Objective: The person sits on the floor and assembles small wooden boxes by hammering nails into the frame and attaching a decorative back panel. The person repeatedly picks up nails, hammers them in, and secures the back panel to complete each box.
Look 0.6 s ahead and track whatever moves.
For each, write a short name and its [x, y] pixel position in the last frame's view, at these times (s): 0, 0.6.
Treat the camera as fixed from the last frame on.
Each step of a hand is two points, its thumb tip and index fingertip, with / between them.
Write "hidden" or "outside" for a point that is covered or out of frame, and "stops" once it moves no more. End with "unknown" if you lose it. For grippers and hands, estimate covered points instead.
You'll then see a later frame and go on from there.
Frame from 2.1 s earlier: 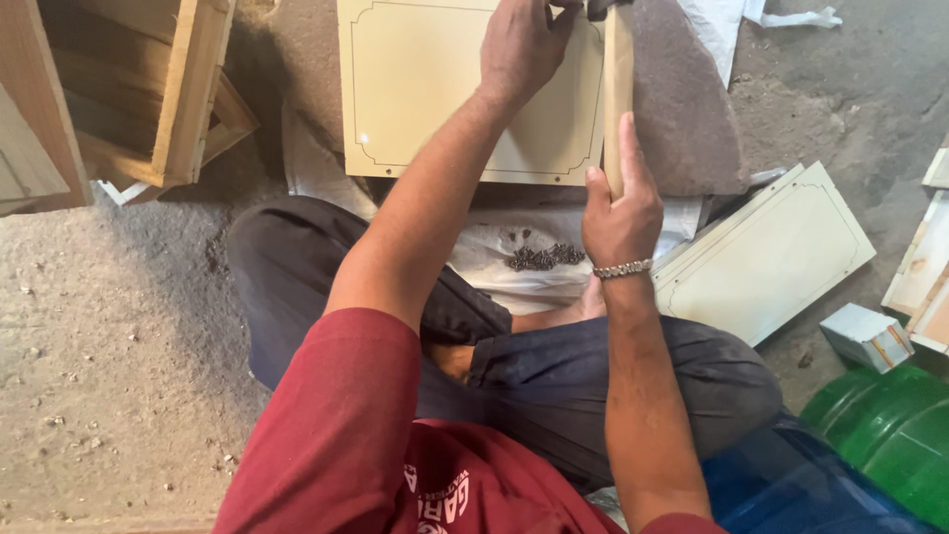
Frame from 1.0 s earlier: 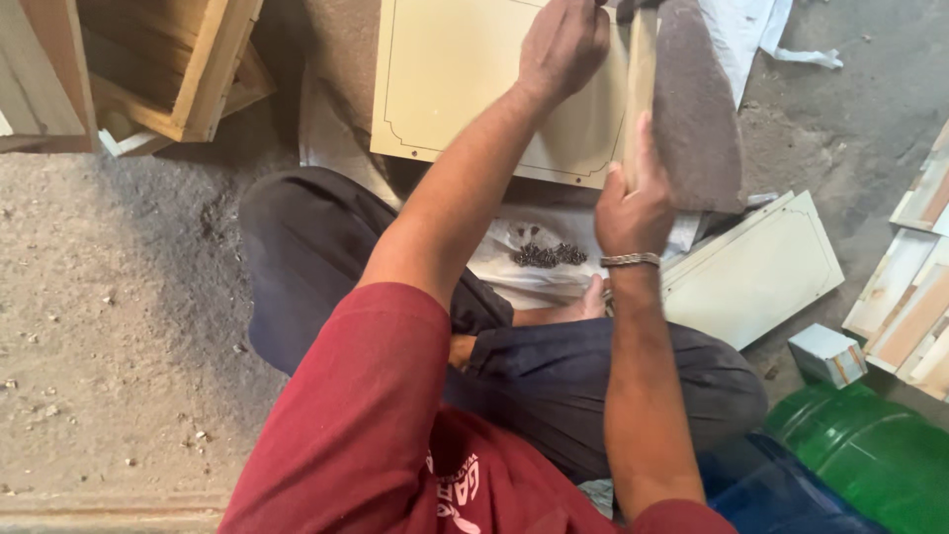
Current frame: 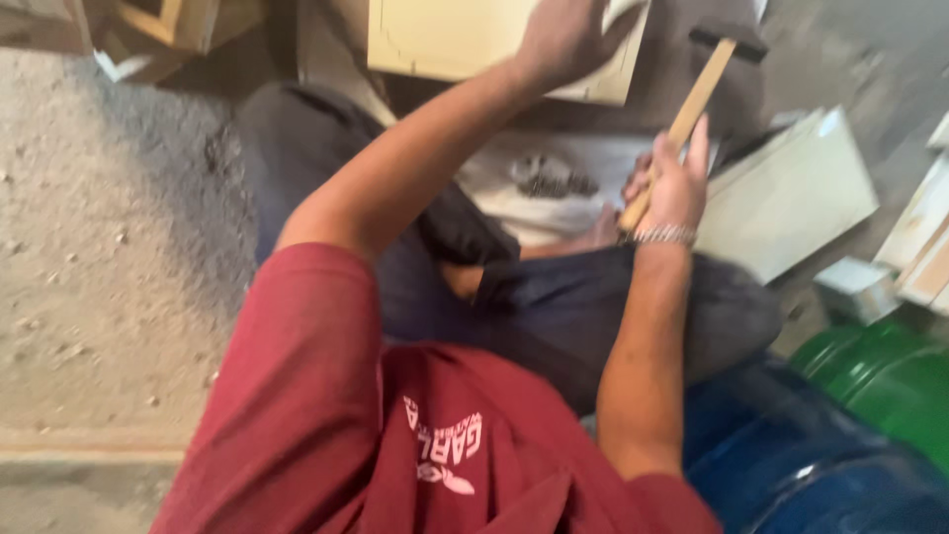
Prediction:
hammer with wooden handle: [690, 116] [654, 108]
right hand: [663, 140]/[704, 114] [639, 122]/[659, 93]

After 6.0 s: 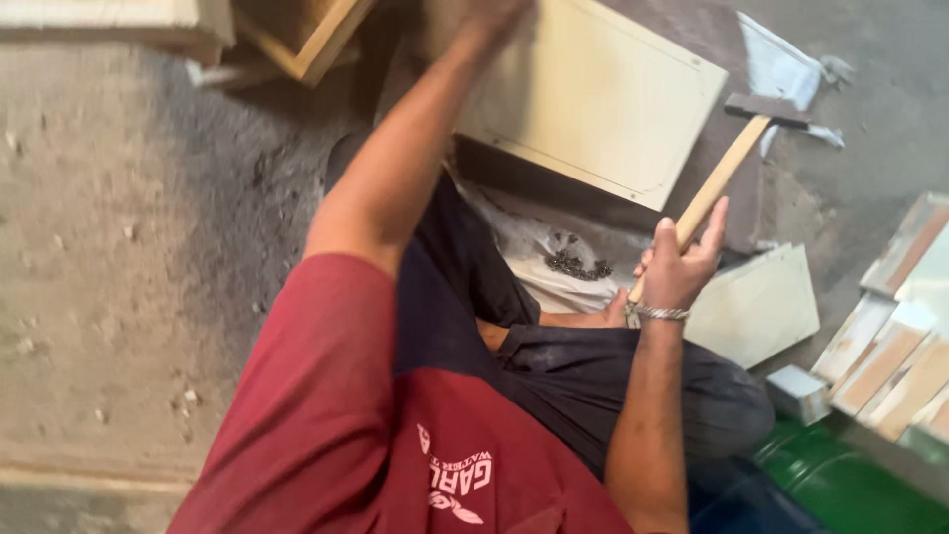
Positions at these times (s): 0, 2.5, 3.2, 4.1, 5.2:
hammer with wooden handle: [716, 181] [704, 212] [704, 212] [732, 184] [759, 200]
wooden box with cream decorative panel: [578, 89] outside hidden hidden hidden
open wooden box frame: [304, 27] [304, 27] outside [585, 16] [632, 70]
left hand: [508, 6]/outside [516, 104]/[499, 96] outside [575, 141]/[560, 151] [644, 10]/outside
right hand: [665, 225]/[726, 201] outside/[928, 225] [697, 257]/[725, 220] [673, 217]/[714, 204] [744, 202]/[732, 208]

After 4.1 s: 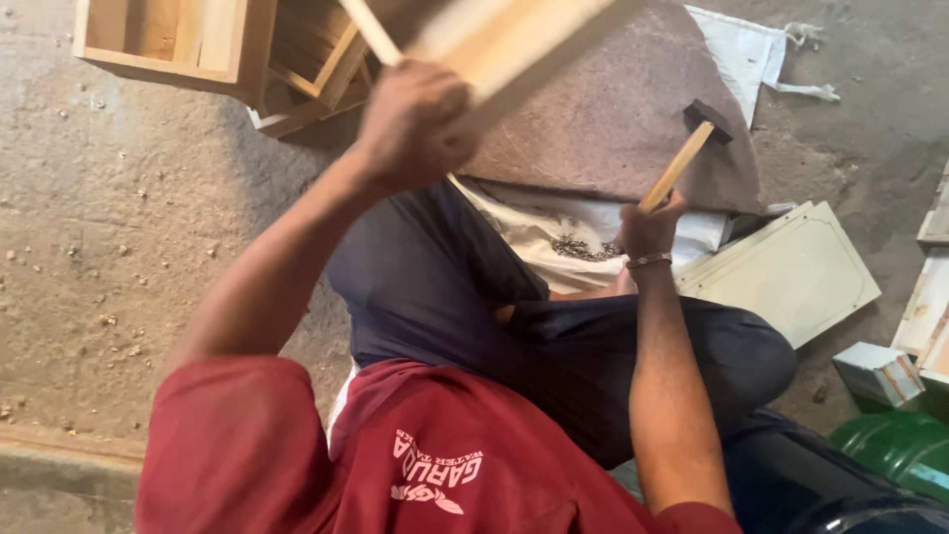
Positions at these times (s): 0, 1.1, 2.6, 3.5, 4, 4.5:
hammer with wooden handle: [678, 166] [690, 168] [654, 184] [557, 160] [770, 126] [712, 161]
open wooden box frame: [474, 37] [557, 79] [536, 77] [619, 77] [554, 126] [602, 113]
left hand: [459, 121]/[445, 128] [530, 26]/outside [471, 113]/[401, 19] [517, 115]/[507, 79] [485, 130]/[484, 132] [515, 132]/[506, 89]
right hand: [629, 207]/[670, 190] [675, 171]/[670, 181] [611, 235]/[620, 235] [557, 222]/[542, 239] [701, 169]/[720, 171] [740, 200]/[756, 202]

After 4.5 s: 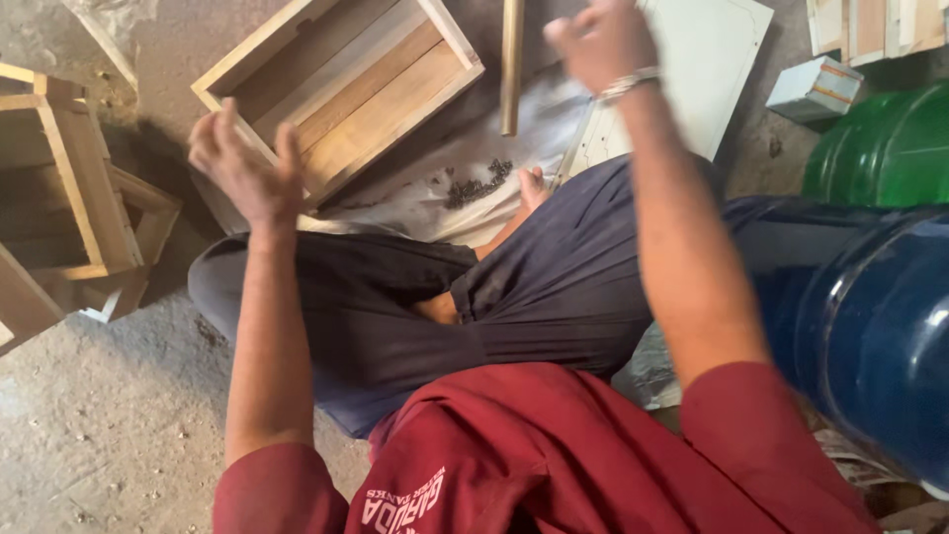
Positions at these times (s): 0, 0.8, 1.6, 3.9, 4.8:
open wooden box frame: [341, 86] [341, 86] [341, 86] [384, 165] [401, 144]
cream decorative panel: [690, 74] [720, 61] [326, 82] [348, 69] [352, 38]
left hand: [298, 137]/[247, 107] [365, 167]/[361, 159] [171, 104]/[154, 100] [174, 105]/[177, 100] [233, 112]/[237, 113]
right hand: [565, 37]/[583, 26] [756, 86]/[772, 85] outside [438, 101]/[441, 37] [450, 66]/[460, 67]

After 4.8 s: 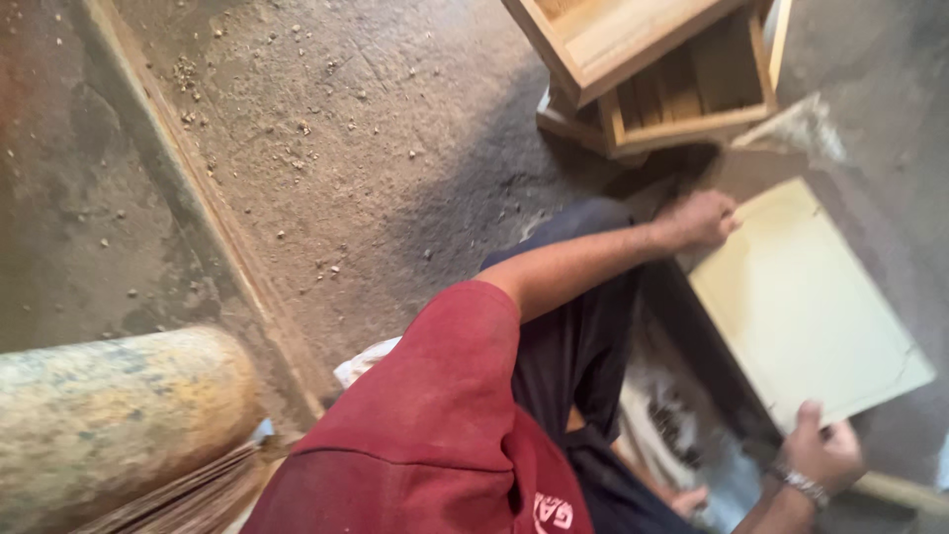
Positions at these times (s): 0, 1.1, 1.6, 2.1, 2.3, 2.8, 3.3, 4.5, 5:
hammer with wooden handle: [900, 492] [900, 492] [948, 498] outside outside outside outside outside outside
open wooden box frame: [719, 356] [725, 330] stops
left hand: [737, 223]/[731, 221] [718, 392]/[716, 390] [867, 363]/[866, 359] [921, 342]/[905, 329] [923, 346]/[910, 336] [938, 355]/[927, 349] [928, 350]/[928, 339] [911, 347]/[893, 334] [897, 341]/[884, 336]
right hand: [810, 401]/[806, 407] [823, 442]/[861, 467] [825, 444]/[878, 455] [823, 443]/[854, 452] [852, 465]/[914, 487] [898, 505]/[924, 512] [880, 457]/outside [892, 460]/outside [913, 471]/outside

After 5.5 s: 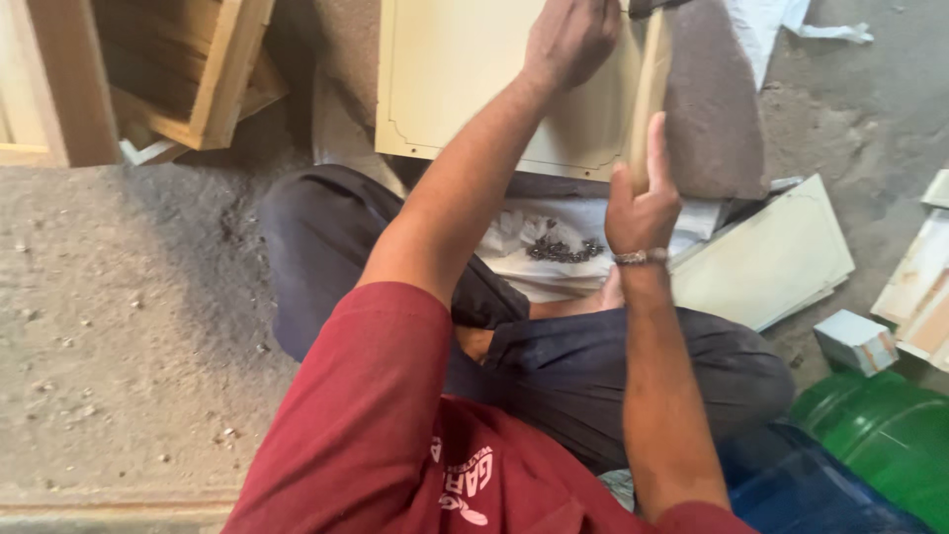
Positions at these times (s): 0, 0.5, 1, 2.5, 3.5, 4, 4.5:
hammer with wooden handle: [648, 92] [658, 94] [705, 177] [684, 165] [468, 56] [431, 3] [436, 19]
left hand: [599, 19]/[598, 17] [596, 17]/[594, 20] [604, 152]/[595, 151] outside outside outside outside
right hand: [629, 155]/[676, 98] [631, 174]/[680, 118] [685, 183]/[716, 148] [668, 180]/[683, 151] [478, 150]/[494, 81] [453, 103]/[455, 24] [460, 112]/[460, 34]

